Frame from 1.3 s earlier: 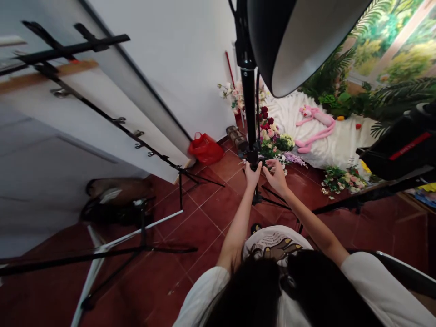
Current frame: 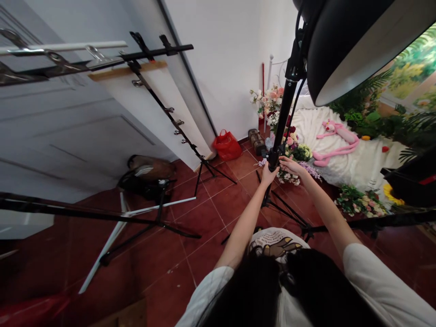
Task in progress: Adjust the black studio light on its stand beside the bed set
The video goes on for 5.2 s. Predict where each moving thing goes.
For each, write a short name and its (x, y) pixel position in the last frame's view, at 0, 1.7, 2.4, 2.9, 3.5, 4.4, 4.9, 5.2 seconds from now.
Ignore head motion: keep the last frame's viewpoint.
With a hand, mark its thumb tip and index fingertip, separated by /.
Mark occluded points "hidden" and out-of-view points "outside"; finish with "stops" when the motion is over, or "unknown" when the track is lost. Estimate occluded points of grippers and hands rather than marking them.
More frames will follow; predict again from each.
black studio light with reflector dish on stand: (285, 107) (289, 98) (288, 89) stops
left hand: (280, 167)/(273, 166) (280, 168)/(274, 166) (275, 154)/(276, 166) stops
right hand: (277, 162)/(278, 160) (263, 152)/(269, 150) (277, 159)/(276, 150) (275, 170)/(272, 164) (276, 159)/(278, 154) (272, 159)/(276, 161) (279, 160)/(277, 166) (278, 158)/(274, 165)

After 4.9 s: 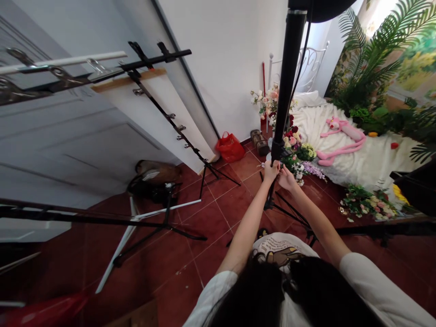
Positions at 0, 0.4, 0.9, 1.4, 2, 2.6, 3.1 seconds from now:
black studio light with reflector dish on stand: (285, 98) (284, 96) (284, 97) (286, 133) stops
black red-striped studio light on stand: (418, 188) (418, 188) (418, 188) (418, 188) (418, 188) outside outside
left hand: (276, 159)/(278, 170) (276, 159)/(277, 170) (279, 159)/(278, 168) (281, 194)/(274, 188) (378, 201)/(381, 199) (404, 211)/(410, 236) (391, 219)/(393, 230)
right hand: (281, 164)/(278, 169) (280, 161)/(276, 169) (280, 162)/(282, 170) (317, 190)/(317, 194) (356, 219)/(354, 222) (371, 242)/(369, 243) (381, 239)/(377, 248)

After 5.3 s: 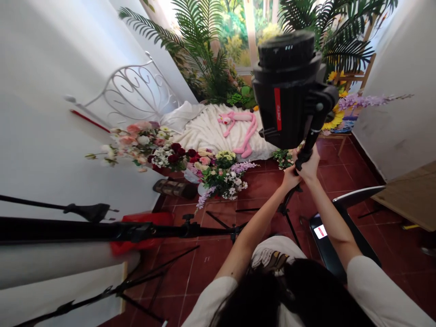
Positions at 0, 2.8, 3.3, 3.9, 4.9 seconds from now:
black red-striped studio light on stand: (290, 95) (283, 70) (280, 67) (281, 65) (305, 59)
left hand: (307, 173)/(300, 174) (309, 169)/(299, 174) (308, 161)/(298, 165) (307, 161)/(300, 166) (202, 234)/(203, 238)
right hand: (293, 150)/(299, 145) (294, 187)/(298, 195) (292, 178)/(299, 187) (294, 176)/(304, 188) (279, 190)/(287, 201)

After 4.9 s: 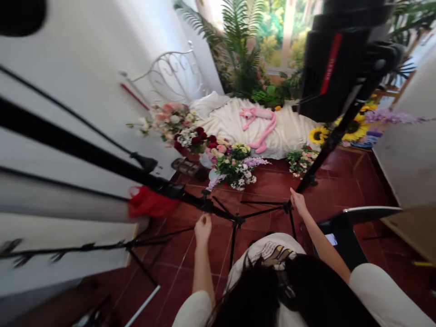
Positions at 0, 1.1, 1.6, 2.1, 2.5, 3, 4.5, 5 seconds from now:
black studio light with reflector dish on stand: (109, 163) (155, 123) (158, 117) (154, 120) (150, 121) (149, 121) (158, 129) (163, 137)
left hand: (211, 212)/(211, 216) (203, 184)/(202, 196) (203, 184)/(202, 195) (203, 185)/(201, 196) (203, 184)/(201, 196) (202, 184)/(201, 195) (214, 195)/(205, 195) (214, 197)/(208, 198)
right hand: (290, 187)/(295, 200) (199, 188)/(213, 194) (201, 191)/(205, 190) (198, 193)/(210, 190) (201, 192)/(210, 190) (203, 193)/(206, 190) (159, 203)/(164, 197) (165, 204)/(175, 196)

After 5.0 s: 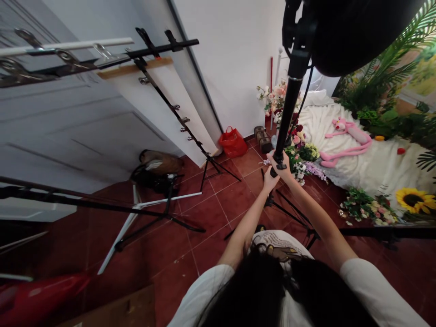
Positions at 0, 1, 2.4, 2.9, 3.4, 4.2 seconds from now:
black studio light with reflector dish on stand: (288, 111) (288, 111) (285, 114) (284, 114) (270, 122) (270, 122)
right hand: (264, 154)/(268, 154) (281, 175)/(277, 166) (280, 161)/(283, 169) (281, 161)/(285, 172) (328, 206)/(324, 211) (384, 272)/(372, 273)

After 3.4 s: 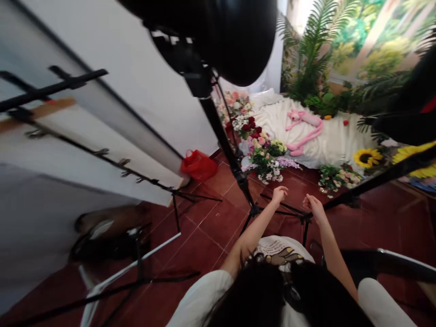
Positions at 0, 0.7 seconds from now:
right hand: (305, 194)/(305, 200) (363, 233)/(356, 238)

